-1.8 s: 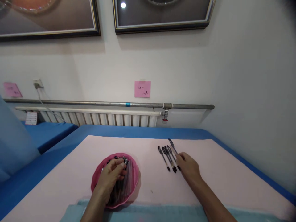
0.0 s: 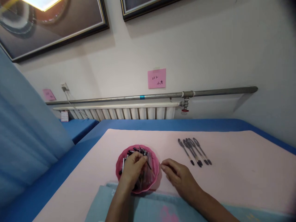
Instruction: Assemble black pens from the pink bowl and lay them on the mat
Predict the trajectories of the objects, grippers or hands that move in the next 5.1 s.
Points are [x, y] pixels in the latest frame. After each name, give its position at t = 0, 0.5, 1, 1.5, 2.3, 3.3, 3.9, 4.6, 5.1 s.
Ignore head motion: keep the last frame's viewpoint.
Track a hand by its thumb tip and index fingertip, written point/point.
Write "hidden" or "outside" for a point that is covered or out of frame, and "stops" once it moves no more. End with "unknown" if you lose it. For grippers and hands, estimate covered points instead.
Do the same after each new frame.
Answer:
thin black ink refill: [148, 162] [160, 156] [177, 151] [184, 150] [184, 151] [180, 152] [168, 151] [164, 163] [172, 155]
clear pen barrel: hidden hidden [151, 159] [161, 161] [161, 162] [162, 166] [164, 156] [164, 168] [173, 162]
left hand: [147, 155]/[144, 161] [149, 164]/[148, 167] [149, 161]/[151, 159] [153, 168]/[157, 164] [154, 168]/[156, 165] [155, 169]/[154, 168] [160, 162]/[161, 163] [170, 164]/[168, 160] [115, 150]/[115, 150]
right hand: [162, 165]/[162, 171] [163, 166]/[164, 169] [170, 156]/[174, 159] [180, 149]/[182, 151] [179, 152]/[182, 151] [177, 153]/[180, 153] [169, 157]/[167, 157] [160, 168]/[158, 169] [167, 159]/[166, 162]

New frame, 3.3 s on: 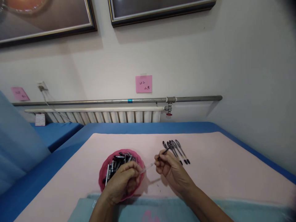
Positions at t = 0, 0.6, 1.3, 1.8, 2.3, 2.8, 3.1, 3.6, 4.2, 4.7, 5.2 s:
thin black ink refill: [162, 154] [152, 154] [148, 165] [156, 156] [156, 157] [155, 157] [155, 157] [154, 157] [156, 156] [150, 160] [154, 162]
clear pen barrel: [146, 168] [148, 159] [148, 170] [157, 164] [156, 164] [156, 163] [156, 164] [155, 164] [157, 163] [150, 165] [153, 165]
small black pen end plug: hidden hidden hidden hidden hidden hidden hidden hidden hidden [132, 176] [141, 171]
left hand: [139, 172]/[138, 172] [144, 165]/[145, 166] [152, 166]/[152, 162] [99, 156]/[99, 155] [112, 191]/[115, 182] [116, 172]/[117, 170] [112, 166]/[114, 164] [116, 191]/[120, 193] [118, 188]/[122, 185] [133, 176]/[130, 171] [143, 172]/[139, 165]
right hand: [159, 155]/[162, 155] [152, 159]/[150, 159] [144, 171]/[142, 172] [151, 162]/[150, 165] [151, 161]/[150, 165] [150, 161]/[150, 166] [150, 162]/[150, 166] [150, 163]/[149, 168] [151, 161]/[150, 164] [143, 170]/[143, 173] [143, 170]/[146, 172]

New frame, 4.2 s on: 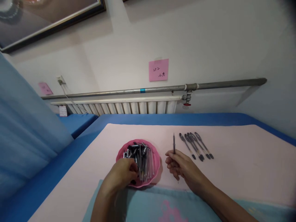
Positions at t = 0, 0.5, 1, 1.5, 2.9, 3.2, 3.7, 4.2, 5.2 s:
thin black ink refill: [174, 148] [168, 153] [173, 155] [186, 149] hidden hidden hidden hidden hidden
clear pen barrel: [175, 155] [168, 158] [171, 157] [183, 151] [177, 153] stops
small black pen end plug: hidden [149, 166] [158, 162] [158, 159] [164, 160] [165, 161] [165, 160] [165, 163] [167, 163]
left hand: [134, 176]/[138, 174] [150, 167]/[147, 161] [161, 163]/[156, 156] [162, 162]/[158, 160] [165, 160]/[164, 158] [163, 159]/[166, 168] [166, 157]/[166, 166] [167, 156]/[169, 167] [170, 163]/[168, 171]
right hand: [169, 153]/[167, 156] [160, 162]/[160, 164] [161, 161]/[163, 163] [170, 151]/[170, 156] [167, 150]/[170, 157] [166, 153]/[169, 158] [166, 152]/[169, 157] [168, 152]/[170, 158] [168, 152]/[171, 159]

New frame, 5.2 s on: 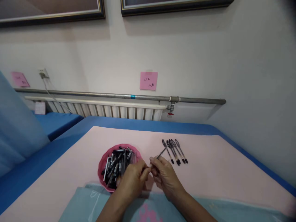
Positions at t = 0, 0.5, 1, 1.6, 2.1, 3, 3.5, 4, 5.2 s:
clear pen barrel: [158, 157] [159, 156] [157, 157] [155, 160] [154, 161] [154, 160] [154, 160] [153, 160] [137, 178]
small black pen end plug: [148, 167] [148, 168] [148, 169] [148, 176] [147, 176] [146, 176] [147, 176] [146, 176] [145, 205]
left hand: [151, 167]/[148, 175] [152, 165]/[151, 174] [120, 151]/[123, 155] [107, 160]/[112, 160] [111, 161]/[116, 161] [116, 184]/[121, 187] [107, 156]/[111, 158] [115, 161]/[116, 161] [130, 153]/[130, 152]
right hand: [151, 156]/[152, 163] [150, 157]/[152, 163] [150, 156]/[150, 163] [148, 161]/[149, 167] [147, 162]/[148, 168] [147, 161]/[149, 167] [147, 161]/[149, 168] [147, 162]/[148, 169] [134, 188]/[141, 192]

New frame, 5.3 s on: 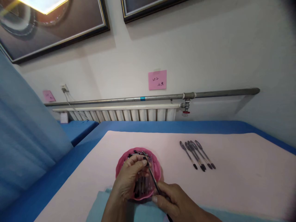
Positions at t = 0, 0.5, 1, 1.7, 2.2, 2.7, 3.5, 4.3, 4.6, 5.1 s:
clear pen barrel: [157, 187] [162, 191] [172, 166] [169, 170] [168, 170] [167, 171] [165, 175] [160, 180] [160, 180] [162, 178]
small black pen end plug: [170, 219] [171, 216] [174, 185] [171, 188] [171, 189] [171, 190] hidden hidden hidden hidden
black rubber pen grip: [146, 162] [156, 171] [170, 152] [166, 155] [166, 157] [164, 159] [158, 161] [152, 168] [153, 167] [154, 164]
small silver pen tip cone: hidden hidden hidden hidden hidden hidden [138, 154] [148, 162] [150, 161] [151, 158]
left hand: [148, 160]/[147, 160] [158, 170]/[154, 174] [127, 150]/[127, 151] [129, 160]/[133, 158] [128, 159]/[130, 157] [129, 159]/[131, 157] [136, 151]/[134, 154] [148, 156]/[148, 160] [150, 156]/[150, 159] [151, 156]/[152, 158]
right hand: [154, 196]/[163, 201] [155, 191]/[162, 198] [166, 165]/[170, 174] [163, 168]/[169, 176] [162, 170]/[169, 178] [163, 173]/[169, 179] [160, 177]/[168, 186] [157, 185]/[164, 193] [157, 184]/[162, 192] [159, 179]/[165, 188]

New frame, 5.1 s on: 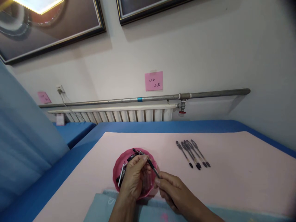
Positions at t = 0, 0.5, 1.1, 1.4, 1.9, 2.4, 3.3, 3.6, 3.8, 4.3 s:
clear pen barrel: [159, 178] [160, 177] [157, 178] [157, 180] [157, 178] [156, 179] [163, 174] [167, 168] stops
small black pen end plug: hidden hidden hidden hidden hidden hidden [174, 195] [171, 185] stops
black rubber pen grip: [151, 164] [153, 164] [151, 165] [151, 167] [151, 165] [150, 168] [156, 158] [164, 153] stops
small silver pen tip cone: [148, 158] [150, 159] [149, 159] [148, 159] [148, 159] [150, 156] [154, 151] [162, 148] stops
left hand: [147, 156]/[149, 158] [150, 156]/[153, 158] [148, 156]/[151, 157] [149, 157]/[151, 160] [147, 155]/[151, 158] [148, 157]/[149, 162] [137, 153]/[139, 154] [121, 155]/[120, 156] [121, 161]/[122, 161] [133, 168]/[132, 170]
right hand: [155, 178]/[162, 187] [156, 179]/[162, 189] [154, 179]/[161, 190] [153, 180]/[161, 190] [153, 180]/[161, 190] [153, 182]/[161, 192] [159, 169]/[164, 180] [162, 165]/[166, 172] stops

